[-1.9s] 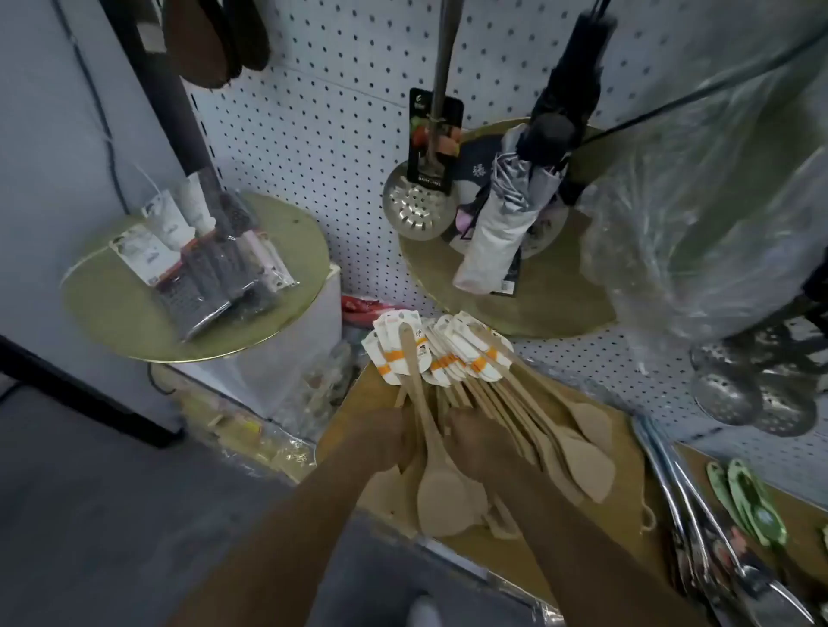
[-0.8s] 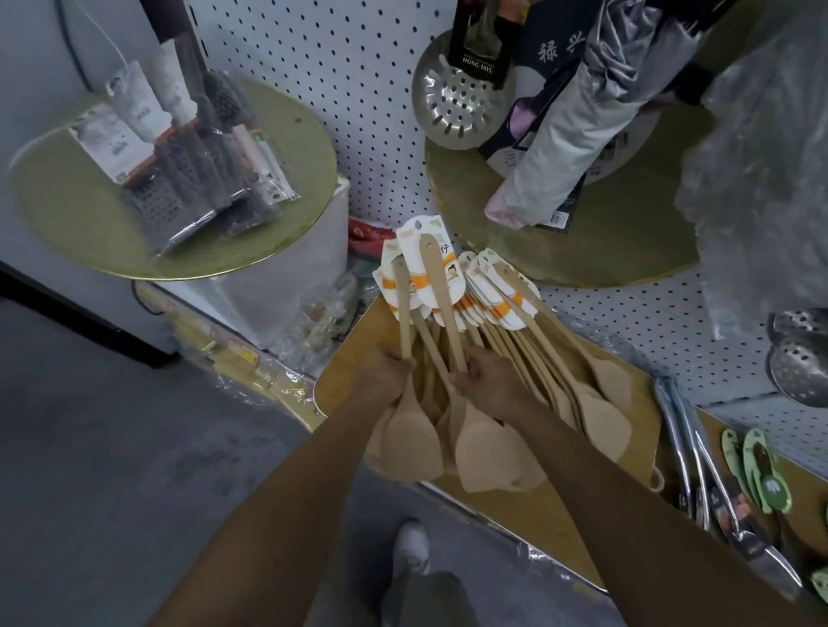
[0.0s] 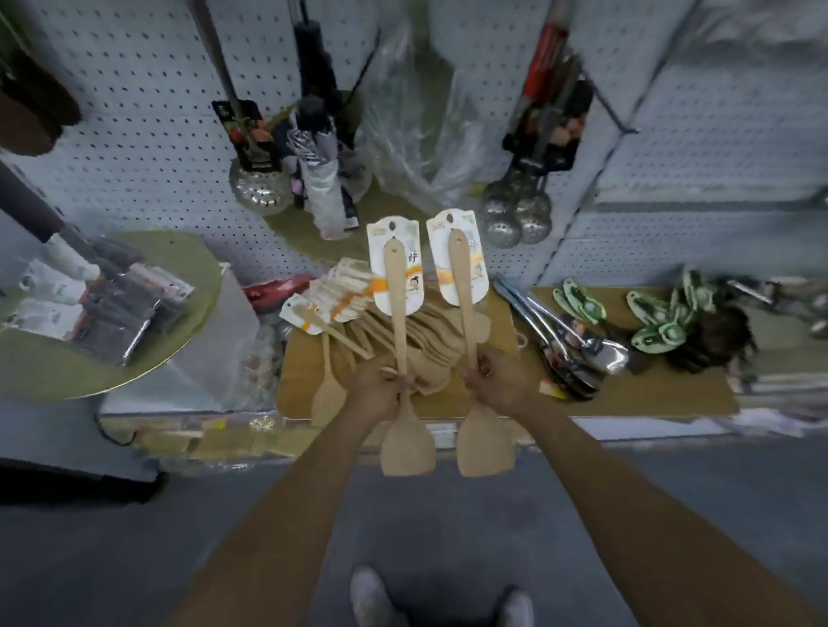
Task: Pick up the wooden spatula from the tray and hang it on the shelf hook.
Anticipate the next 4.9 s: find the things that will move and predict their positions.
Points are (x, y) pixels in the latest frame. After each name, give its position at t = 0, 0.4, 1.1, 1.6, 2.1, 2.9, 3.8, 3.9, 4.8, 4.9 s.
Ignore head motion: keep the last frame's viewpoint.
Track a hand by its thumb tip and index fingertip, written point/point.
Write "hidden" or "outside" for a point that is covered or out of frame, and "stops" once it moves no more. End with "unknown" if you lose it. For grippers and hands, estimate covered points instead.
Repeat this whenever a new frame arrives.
wooden spatula with white card: (401, 349) (712, 365) outside outside outside outside outside outside hidden hidden
wooden spatula with white card: (471, 344) (811, 392) outside outside outside outside outside outside hidden hidden
left hand: (410, 384)/(407, 377) (701, 399)/(709, 392) outside outside outside outside unknown
right hand: (461, 369)/(474, 374) (788, 416)/(801, 426) outside outside outside outside outside outside outside outside

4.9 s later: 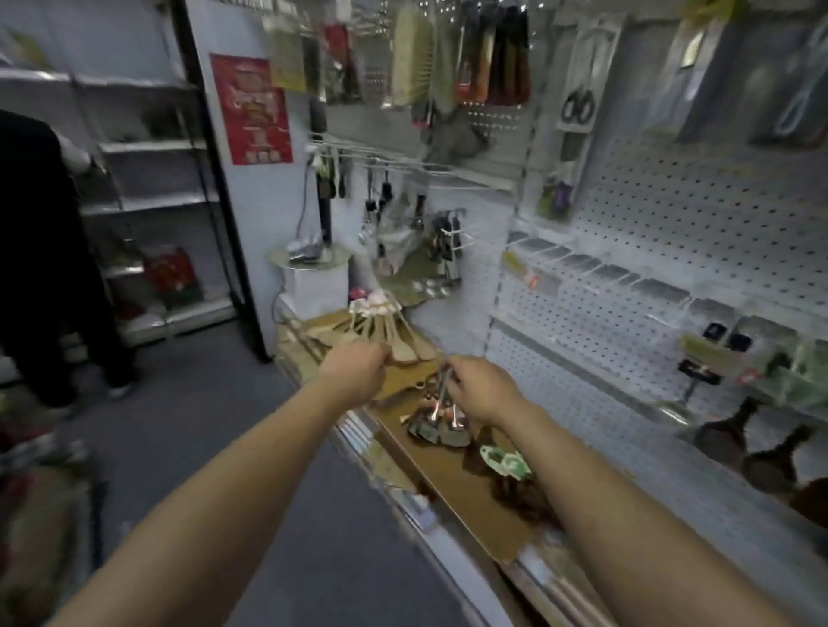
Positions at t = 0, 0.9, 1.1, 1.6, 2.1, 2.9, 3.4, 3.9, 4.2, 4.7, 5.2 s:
wooden spatula with white card: hidden (351, 322) (351, 322) (351, 322) (351, 320) (330, 301) (311, 277) (353, 288) (410, 322) (591, 446) outside
wooden spatula with white card: hidden hidden hidden (372, 295) (389, 319) (358, 303) (339, 285) (379, 296) (443, 353) (695, 593) outside
left hand: (379, 365)/(390, 359) (307, 292)/(313, 293) (309, 285)/(315, 285) (325, 297)/(329, 301) (348, 318)/(345, 321) (330, 303)/(329, 302) (307, 289)/(305, 287) (341, 306)/(347, 301) (394, 346)/(400, 343) (559, 483)/(561, 478) outside
right hand: (448, 379)/(446, 370) (353, 300)/(353, 300) (355, 293)/(356, 296) (361, 302)/(364, 306) (386, 321)/(390, 319) (361, 304)/(361, 303) (339, 291)/(339, 292) (376, 306)/(377, 310) (435, 364)/(436, 369) (658, 593)/(661, 601) outside

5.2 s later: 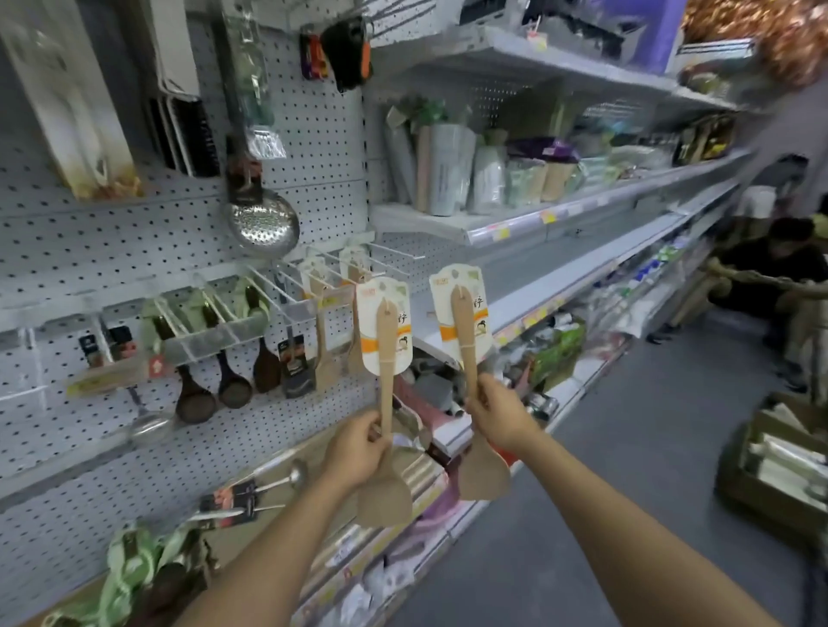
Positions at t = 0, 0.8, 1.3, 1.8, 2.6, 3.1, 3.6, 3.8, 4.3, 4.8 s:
wooden spatula with white card: (386, 403) (399, 376) (401, 367) (372, 341) (349, 301) (375, 305) hidden hidden hidden hidden
wooden spatula with white card: (472, 383) (435, 358) (420, 358) (392, 341) (357, 308) (358, 319) stops
left hand: (392, 436)/(393, 429) (398, 409)/(400, 402) (396, 400)/(401, 389) (368, 375)/(371, 366) (351, 354)/(351, 353) (313, 403)/(307, 398) unknown
right hand: (473, 397)/(477, 399) (448, 349)/(448, 350) (432, 346)/(434, 349) (404, 330)/(403, 331) (397, 326)/(392, 327) (338, 380)/(321, 383) outside unknown

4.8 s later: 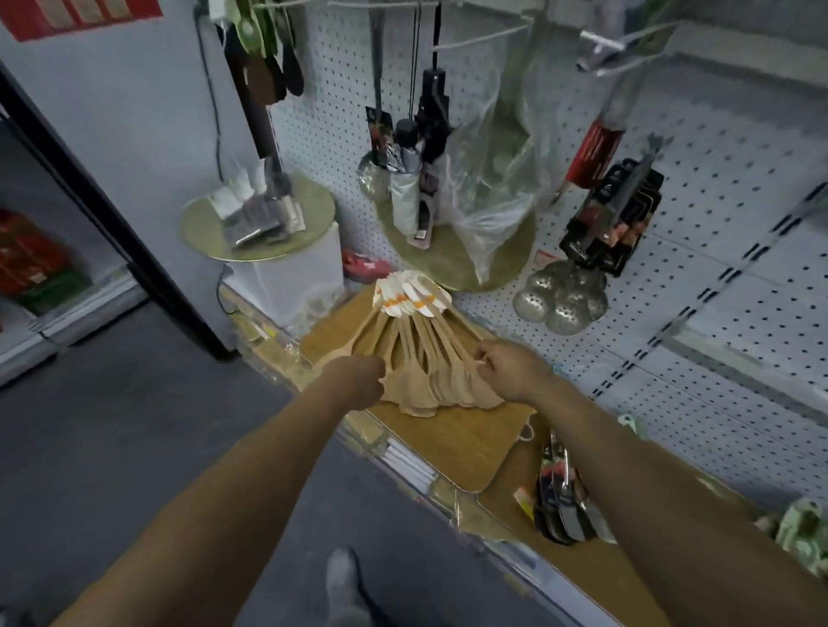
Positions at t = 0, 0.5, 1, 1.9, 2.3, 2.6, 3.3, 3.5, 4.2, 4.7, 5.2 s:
wooden spatula with white card: (409, 346) (409, 346) (407, 345) (316, 310) (305, 292) (555, 302) hidden hidden hidden outside outside
wooden spatula with white card: (459, 344) (459, 344) (456, 339) (383, 306) (400, 293) (674, 352) hidden hidden hidden hidden hidden
left hand: (379, 380)/(380, 367) (388, 353)/(390, 354) (415, 355)/(408, 356) (325, 338)/(323, 338) (315, 340)/(307, 340) (532, 383)/(526, 382) unknown
right hand: (479, 361)/(475, 356) (449, 354)/(453, 344) (460, 342)/(460, 343) (377, 329)/(379, 325) (385, 323)/(388, 322) (637, 402)/(641, 407) unknown

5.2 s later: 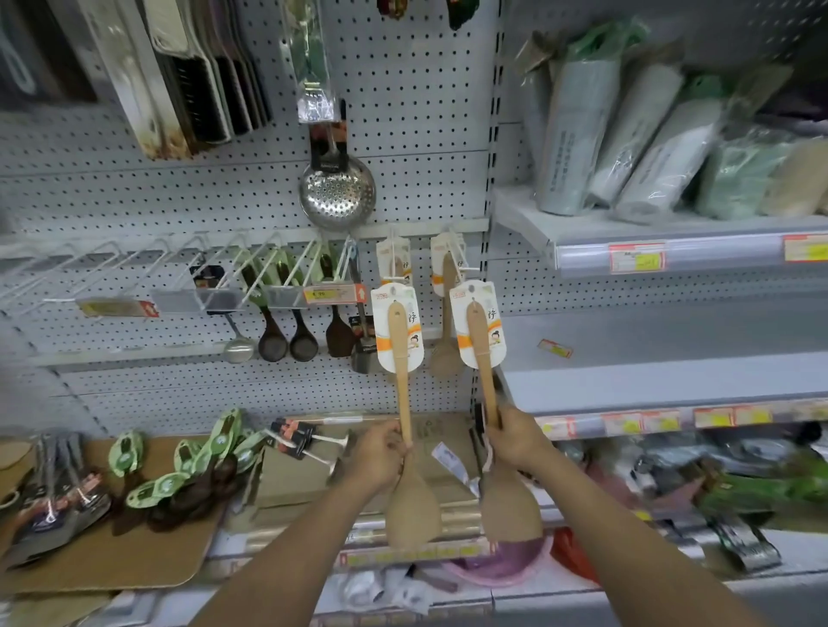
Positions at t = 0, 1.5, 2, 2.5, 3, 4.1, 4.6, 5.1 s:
wooden spatula with white card: (405, 414) (399, 304) (398, 315) stops
wooden spatula with white card: (492, 410) (447, 297) stops
left hand: (401, 449)/(408, 441) (392, 366)/(401, 361) (312, 370)/(326, 368) outside outside outside outside outside
right hand: (488, 423)/(490, 424) (459, 361)/(453, 360) (365, 367)/(363, 367) outside outside outside outside outside

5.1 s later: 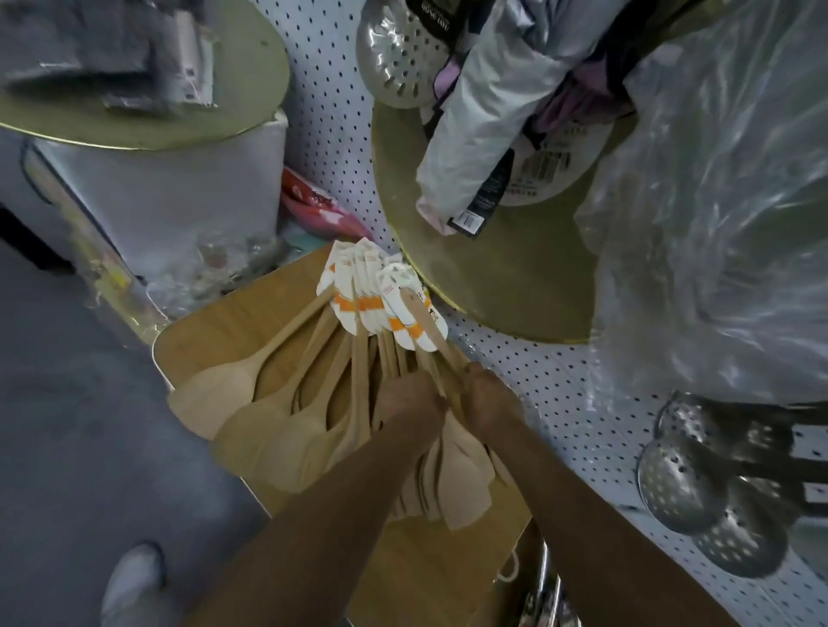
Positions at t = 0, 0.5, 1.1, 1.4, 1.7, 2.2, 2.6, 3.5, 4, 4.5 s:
wooden spatula with white card: (437, 394) (377, 404) (105, 353) (291, 411) outside hidden hidden outside hidden outside
wooden spatula with white card: (463, 372) (420, 371) (310, 356) (527, 522) outside hidden hidden hidden hidden hidden
left hand: (437, 391)/(428, 401) (374, 391)/(379, 400) (139, 392)/(150, 391) (276, 461)/(293, 466) outside unknown
right hand: (468, 394)/(468, 380) (424, 387)/(422, 386) (306, 393)/(294, 385) (475, 560)/(470, 556) outside unknown

